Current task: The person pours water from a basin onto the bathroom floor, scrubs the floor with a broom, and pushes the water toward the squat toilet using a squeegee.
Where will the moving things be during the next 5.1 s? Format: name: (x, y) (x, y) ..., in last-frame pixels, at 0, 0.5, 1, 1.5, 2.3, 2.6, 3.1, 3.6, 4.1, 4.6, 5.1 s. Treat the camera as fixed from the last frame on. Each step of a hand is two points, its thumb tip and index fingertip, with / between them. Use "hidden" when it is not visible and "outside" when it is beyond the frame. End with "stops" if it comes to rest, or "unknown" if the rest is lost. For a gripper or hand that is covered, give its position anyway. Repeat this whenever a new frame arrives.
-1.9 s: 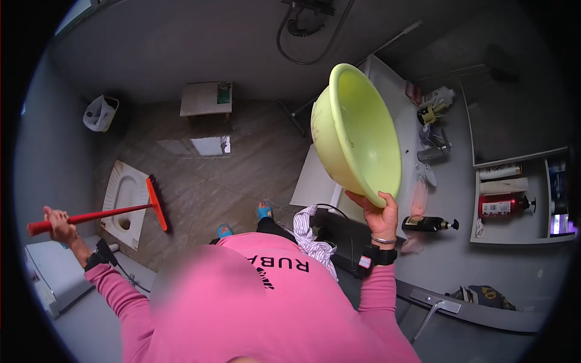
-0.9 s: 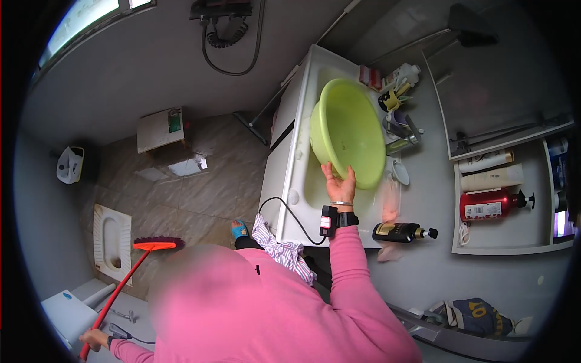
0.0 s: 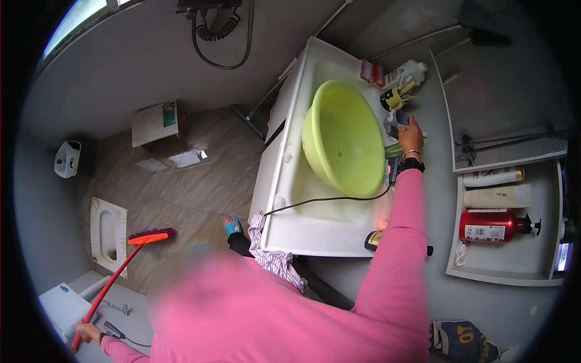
red broom with purple bristles: (112, 281) (110, 285) (110, 286) (109, 307) (110, 312) (109, 312) (114, 299) (111, 294) (111, 294) (111, 296) (127, 311)
left hand: (73, 320)/(82, 325) (74, 320)/(82, 325) (76, 326)/(82, 326) (90, 346)/(95, 348) (93, 351)/(99, 353) (91, 349)/(96, 349) (90, 342)/(95, 343) (80, 333)/(86, 335) (80, 332)/(86, 333) (81, 333)/(86, 334) outside
right hand: (403, 123)/(414, 113) (416, 126)/(423, 129) (373, 184)/(367, 193) (353, 182)/(333, 180) (354, 181)/(341, 176) (352, 182)/(338, 178) (358, 184)/(344, 176) (358, 185)/(344, 177) (358, 185)/(344, 178) (359, 185)/(344, 177) (340, 202)/(336, 192)

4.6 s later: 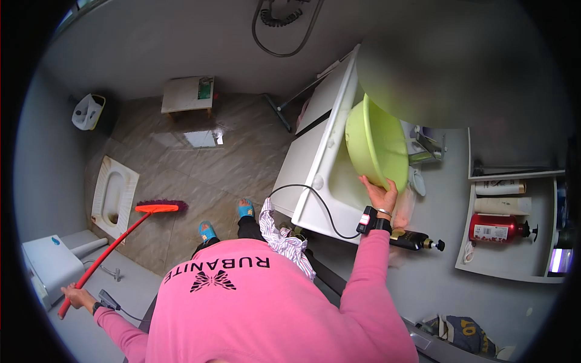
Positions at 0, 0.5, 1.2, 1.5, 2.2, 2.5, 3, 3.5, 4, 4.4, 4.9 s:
red broom with purple bristles: (108, 250) (122, 271) (155, 288) (181, 286) (195, 275) (193, 275) (183, 277) (113, 283) (70, 257) (83, 196) (115, 192)
light green plastic basin: (377, 145) (371, 144) (214, 137) (167, 163) (180, 190) (182, 180) (180, 188) (178, 176) (269, 132) (351, 137) (378, 145)
left hand: (63, 283)/(69, 286) (102, 331)/(106, 327) (166, 357)/(165, 352) (205, 356)/(206, 355) (228, 351)/(230, 348) (225, 351)/(227, 348) (208, 355)/(212, 350) (112, 339)/(118, 337) unknown
right hand: (389, 177)/(375, 170) (377, 184)/(370, 179) (236, 163)/(237, 152) (179, 167)/(179, 161) (178, 181)/(180, 178) (178, 174)/(180, 171) (175, 181)/(180, 175) (194, 174)/(194, 170) (308, 192)/(302, 176) (372, 211)/(368, 193) (382, 195)/(374, 185)

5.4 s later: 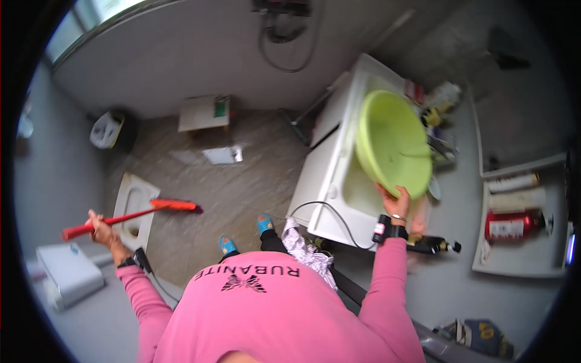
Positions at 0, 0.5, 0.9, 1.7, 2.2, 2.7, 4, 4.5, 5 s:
red broom with purple bristles: (127, 217) (113, 253) (118, 222) (128, 225) (132, 244) (159, 291) (173, 279) (169, 280) (152, 284)
light green plastic basin: (394, 145) (389, 145) (388, 145) (386, 145) (386, 146) (387, 144) (390, 142) (393, 145) (378, 155)
left hand: (90, 210)/(95, 216) (58, 293)/(71, 295) (88, 211)/(97, 222) (99, 206)/(110, 220) (83, 252)/(94, 260) (137, 345)/(143, 343) (160, 335)/(160, 337) (157, 335)/(158, 337) (121, 332)/(127, 328)
right hand: (397, 184)/(394, 177) (398, 179)/(389, 175) (402, 177)/(393, 173) (401, 178)/(393, 174) (399, 178)/(390, 175) (397, 176)/(386, 174) (399, 177)/(388, 172) (405, 182)/(394, 177) (395, 188)/(384, 183)

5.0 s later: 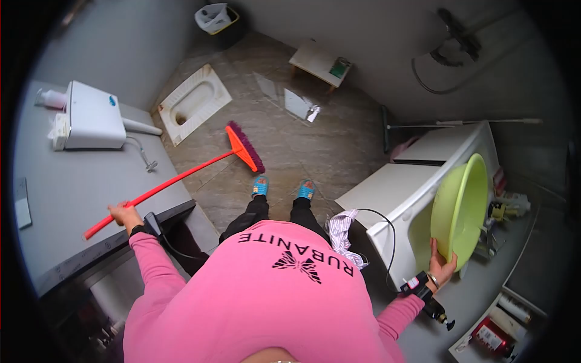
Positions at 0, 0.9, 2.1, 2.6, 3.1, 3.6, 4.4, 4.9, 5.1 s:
red broom with purple bristles: (177, 179) (197, 214) (207, 213) (155, 183) (220, 207) (227, 212) (117, 128) (206, 89) (222, 95)
light green plastic basin: (459, 212) (350, 132) (308, 145) (309, 127) (295, 126) (296, 140) (324, 127) (414, 171) (448, 203)
left hand: (109, 205)/(118, 204) (166, 279)/(169, 284) (177, 285)/(180, 278) (107, 241)/(119, 245) (191, 290)/(193, 284) (196, 291)/(199, 288) (90, 128)/(102, 139) (195, 48)/(191, 62) (219, 53)/(213, 67)
right hand: (454, 247)/(446, 236) (362, 166)/(363, 160) (306, 140)/(307, 140) (315, 134)/(318, 129) (298, 128)/(299, 125) (286, 133)/(295, 128) (342, 152)/(342, 144) (420, 249)/(421, 232) (435, 267)/(433, 250)

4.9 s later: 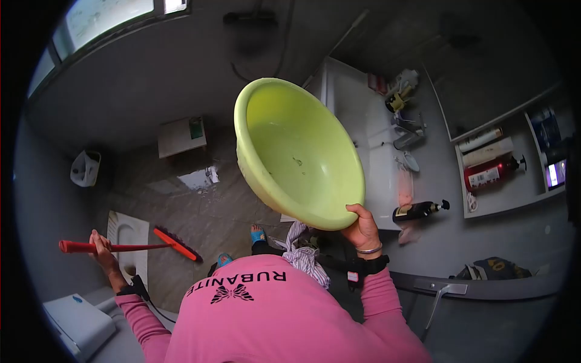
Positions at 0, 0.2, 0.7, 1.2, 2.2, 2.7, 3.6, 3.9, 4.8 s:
red broom with purple bristles: (125, 248) (137, 244) (145, 234) (143, 225) (111, 201) (131, 152) (143, 166) (142, 173) (122, 158)
light green plastic basin: (300, 154) (348, 144) (366, 133) (375, 136) stops
metal floor squeegee with blue grip: (299, 100) (299, 100) (299, 100) (299, 100) (299, 100) (299, 100) (303, 76) (301, 71) (259, 88)
left hand: (93, 228)/(100, 240) (108, 219)/(114, 231) (112, 213)/(118, 225) (110, 207)/(115, 216) (85, 184)/(87, 184) (122, 132)/(121, 142) (118, 148)/(118, 154) (115, 150)/(116, 159) (108, 143)/(109, 148)
right hand: (350, 204)/(340, 192) (379, 198)/(366, 189) (387, 163)/(373, 160) (412, 122)/(422, 116) (282, 98)/(287, 92) (342, 44)/(343, 43) (330, 57)/(330, 59) (326, 53)/(328, 56) (278, 96)/(279, 99)

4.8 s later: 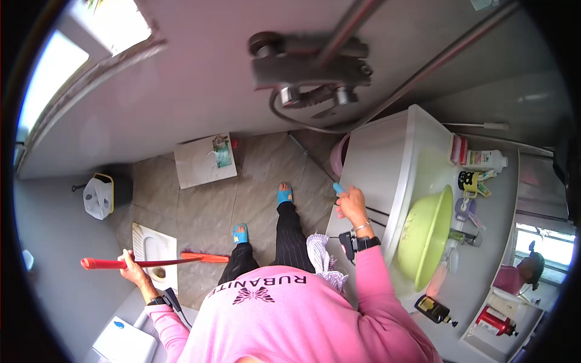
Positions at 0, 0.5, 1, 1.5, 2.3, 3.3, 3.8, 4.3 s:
red broom with purple bristles: (148, 263) (148, 278) (160, 287) (153, 309) (168, 301) (178, 289) stops
metal floor squeegee with blue grip: (318, 167) (308, 202) (302, 210) (287, 264) (322, 269) (324, 256) (303, 290) (314, 284)
left hand: (124, 249)/(129, 254) (113, 287)/(118, 292) (119, 309)/(127, 313) (127, 322)/(136, 325) (139, 336)/(145, 340) (136, 331)/(144, 333) unknown
right hand: (344, 194)/(343, 194) (283, 237)/(295, 224) (279, 251)/(287, 240) (284, 303)/(286, 290) (289, 304)/(297, 294) (293, 273)/(293, 274) (275, 322)/(286, 313) (282, 306)/(293, 299)

